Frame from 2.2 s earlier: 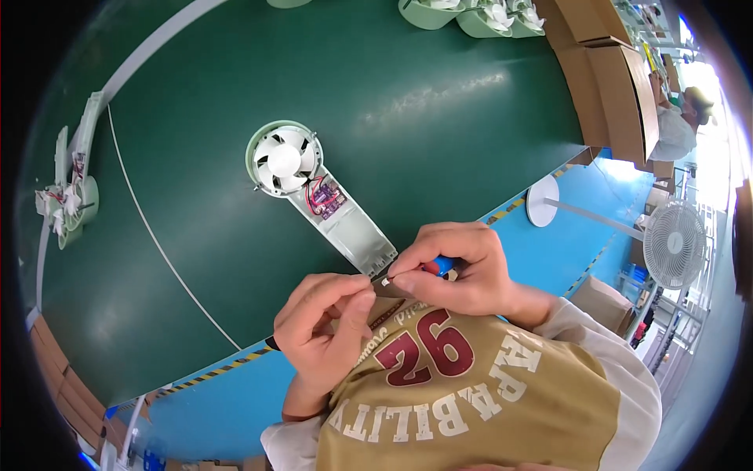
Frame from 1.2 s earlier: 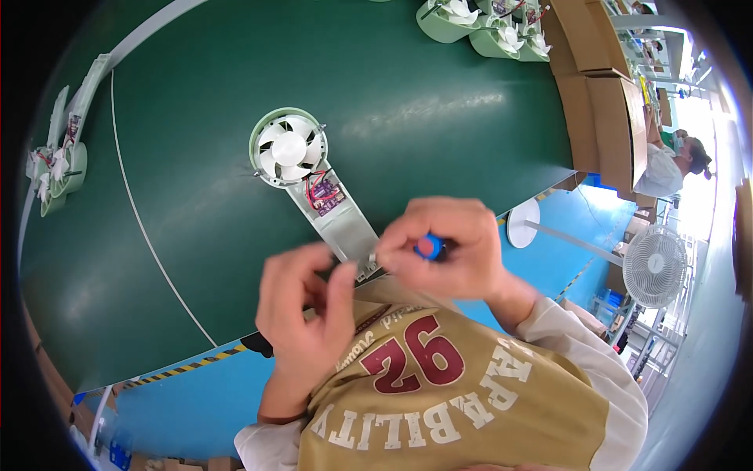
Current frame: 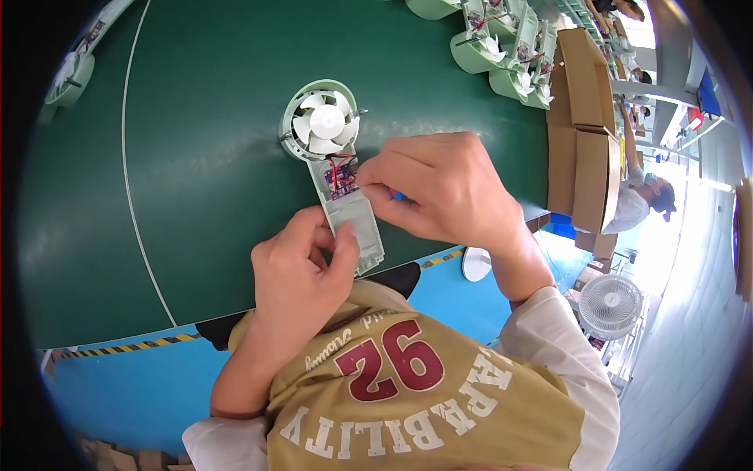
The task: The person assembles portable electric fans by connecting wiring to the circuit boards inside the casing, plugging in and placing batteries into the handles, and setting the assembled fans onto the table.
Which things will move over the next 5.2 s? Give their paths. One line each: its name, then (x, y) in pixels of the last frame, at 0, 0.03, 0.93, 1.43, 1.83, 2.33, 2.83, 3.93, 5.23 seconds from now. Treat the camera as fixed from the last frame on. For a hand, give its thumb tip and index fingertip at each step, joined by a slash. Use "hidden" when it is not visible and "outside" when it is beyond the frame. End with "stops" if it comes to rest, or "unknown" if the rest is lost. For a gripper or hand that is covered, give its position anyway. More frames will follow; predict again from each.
pale green handheld fan casing: (337, 172) (337, 172) (336, 172) (327, 169) (338, 170) (340, 166) (341, 168) (353, 174) (360, 164)
blue cylindrical battery: (398, 195) (398, 197) (387, 211) (382, 219) (402, 233) (384, 232) (378, 218) (378, 220) hidden
left hand: (348, 229)/(336, 228) (348, 230)/(337, 228) (348, 226)/(341, 226) (341, 224)/(340, 220) (345, 225)/(345, 212) (349, 227)/(354, 208) (349, 231)/(355, 215) (363, 229)/(366, 231) (334, 178)/(336, 159)
right hand: (377, 187)/(377, 182) (379, 187)/(377, 182) (382, 203)/(373, 190) (377, 226)/(362, 185) (397, 254)/(398, 215) (382, 250)/(392, 220) (374, 233)/(388, 209) (386, 254)/(388, 212) (358, 196)/(362, 176)

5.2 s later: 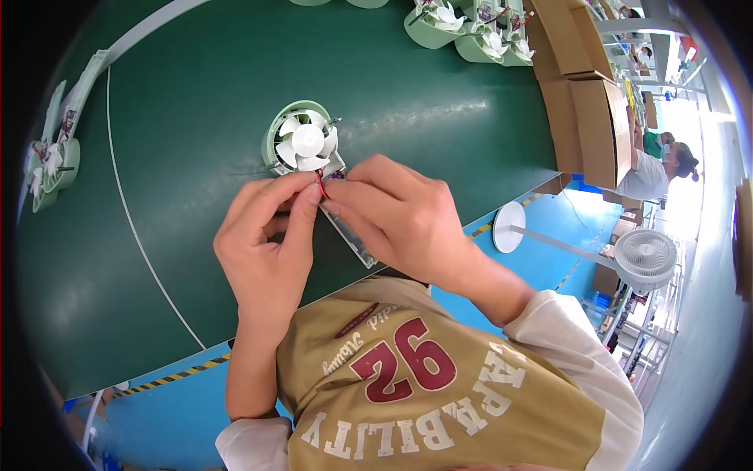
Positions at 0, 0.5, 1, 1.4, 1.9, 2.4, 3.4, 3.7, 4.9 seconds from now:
pale green handheld fan casing: (326, 177) (324, 178) (313, 180) (317, 179) (313, 184) (316, 193) outside hidden hidden
blue cylindrical battery: hidden (359, 236) (359, 236) (359, 236) (359, 236) (378, 210) outside outside hidden
pale green handheld fan casing: hidden hidden hidden outside outside outside outside outside (291, 169)
left hand: (313, 192)/(310, 173) (312, 190)/(308, 175) (304, 231)/(305, 190) (304, 217)/(307, 178) (298, 208)/(307, 177) (316, 169)/(278, 124) unknown
right hand: (340, 203)/(336, 185) (342, 206)/(335, 196) (332, 207)/(333, 201) (329, 205)/(328, 196) (328, 200)/(328, 181) (327, 204)/(326, 183) (379, 209)/(380, 198) (376, 209)/(382, 208) (344, 163)/(338, 168)

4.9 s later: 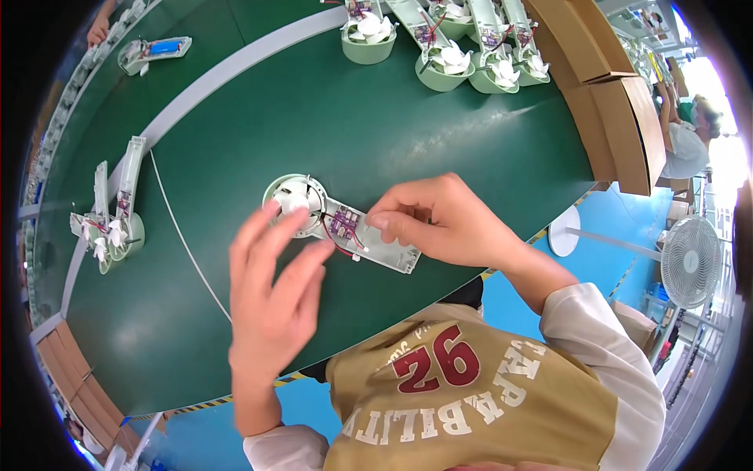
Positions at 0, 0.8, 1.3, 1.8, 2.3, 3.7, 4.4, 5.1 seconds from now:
pale green handheld fan casing: (339, 221) (338, 223) (340, 229) (345, 228) (349, 228) (319, 230) (318, 215) (312, 234)
left hand: (305, 267)/(320, 241) (355, 257)/(350, 256) (356, 259)/(353, 257) (365, 263)/(359, 256) (375, 258)/(369, 259) (339, 252)/(330, 257) (336, 242)/(317, 226) (305, 230)/(278, 217)
right hand: (379, 224)/(376, 226) (354, 245)/(355, 251) (359, 251)/(353, 250) (370, 247)/(369, 247) (381, 222)/(375, 215) (339, 238)/(335, 223) (332, 236)/(332, 223) (275, 215)/(291, 204)

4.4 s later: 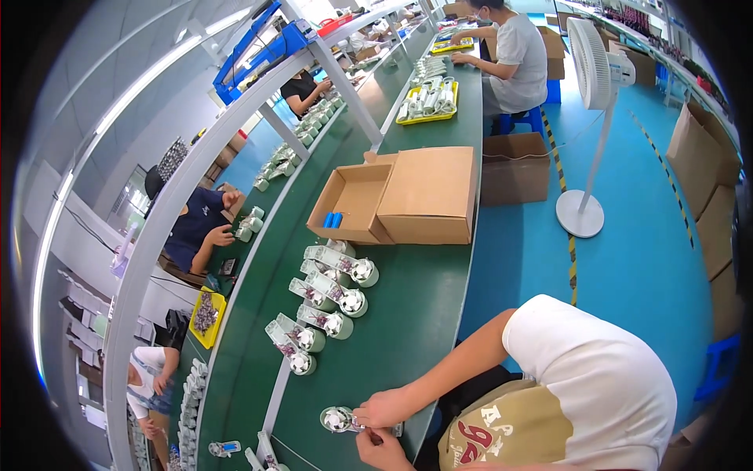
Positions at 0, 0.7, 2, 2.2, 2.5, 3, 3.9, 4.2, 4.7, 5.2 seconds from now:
left hand: (374, 426)/(366, 425) (353, 430)/(337, 431) (362, 419)/(355, 427) (361, 418)/(350, 426) (359, 416)/(346, 423) (364, 417)/(352, 422) (359, 412)/(348, 420) (352, 413)/(343, 420) (355, 413)/(344, 420) (381, 416)/(361, 427)
right hand: (376, 424)/(369, 419) (321, 429)/(329, 423) (326, 415)/(336, 417) (327, 414)/(338, 417) (325, 413)/(335, 416) (325, 410)/(334, 413) (324, 407)/(335, 408) (323, 411)/(331, 412) (324, 410)/(336, 411) (335, 419)/(341, 421)

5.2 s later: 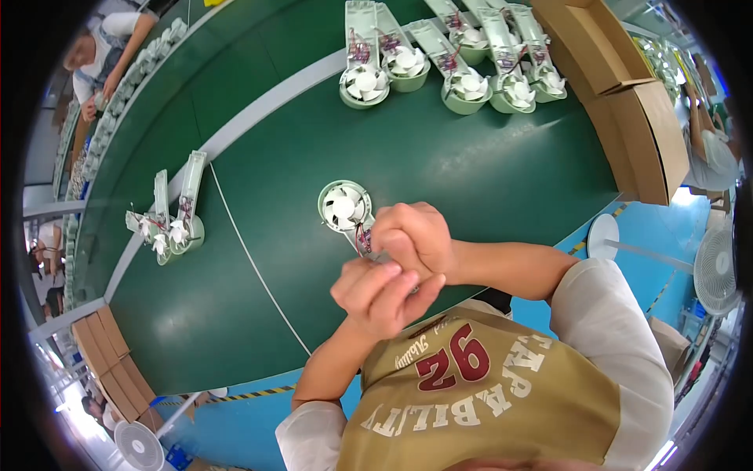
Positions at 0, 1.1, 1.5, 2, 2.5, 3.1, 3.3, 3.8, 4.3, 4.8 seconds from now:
blue cylindrical battery: (571, 25) (571, 25) (571, 25) (571, 25) (557, 10) (533, 236) (493, 273) (480, 279) (467, 311) (477, 309)
left hand: (433, 269)/(411, 276) (280, 113)/(275, 128) (274, 112)/(270, 114) (268, 118)/(267, 122) (263, 123)/(262, 125) (429, 345)/(425, 339) (486, 327)/(469, 312) (457, 325)/(454, 316) (439, 329)/(433, 314) (436, 324)/(427, 312)
right hand: (377, 233)/(379, 238) (583, 45)/(568, 57) (598, 44)/(611, 36) (547, 22)/(554, 13) (535, 17)/(537, 3) (534, 191)/(520, 221) (505, 254)/(492, 277) (503, 246)/(491, 272) (456, 328)/(447, 315) (455, 321)/(452, 314)

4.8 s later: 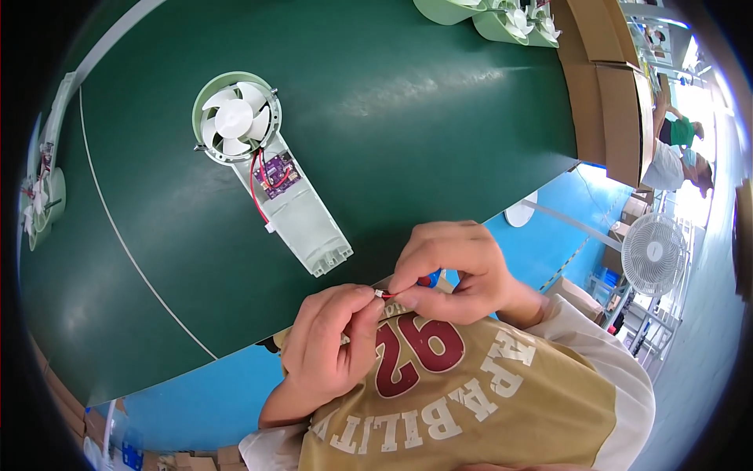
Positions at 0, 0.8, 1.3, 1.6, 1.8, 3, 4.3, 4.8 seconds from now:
pale green handheld fan casing: (272, 171) (272, 171) (272, 171) (272, 171) (276, 167) (277, 168) (275, 167) (303, 175)
blue cylindrical battery: (431, 278) (416, 274) (412, 268) (392, 181) (354, 157) hidden (342, 217) (378, 207)
left hand: (372, 300)/(362, 287) (364, 293)/(357, 283) (356, 290)/(339, 286) (312, 235)/(271, 215) (314, 218)/(301, 216) (312, 208)/(308, 232) (321, 211)/(315, 229) (345, 233)/(341, 232)
right hand: (402, 296)/(399, 288) (389, 289)/(385, 283) (381, 290)/(375, 284) (362, 199)/(356, 190) (334, 174)/(327, 165) (330, 163)/(319, 158) (345, 214)/(309, 169) (396, 221)/(389, 182)

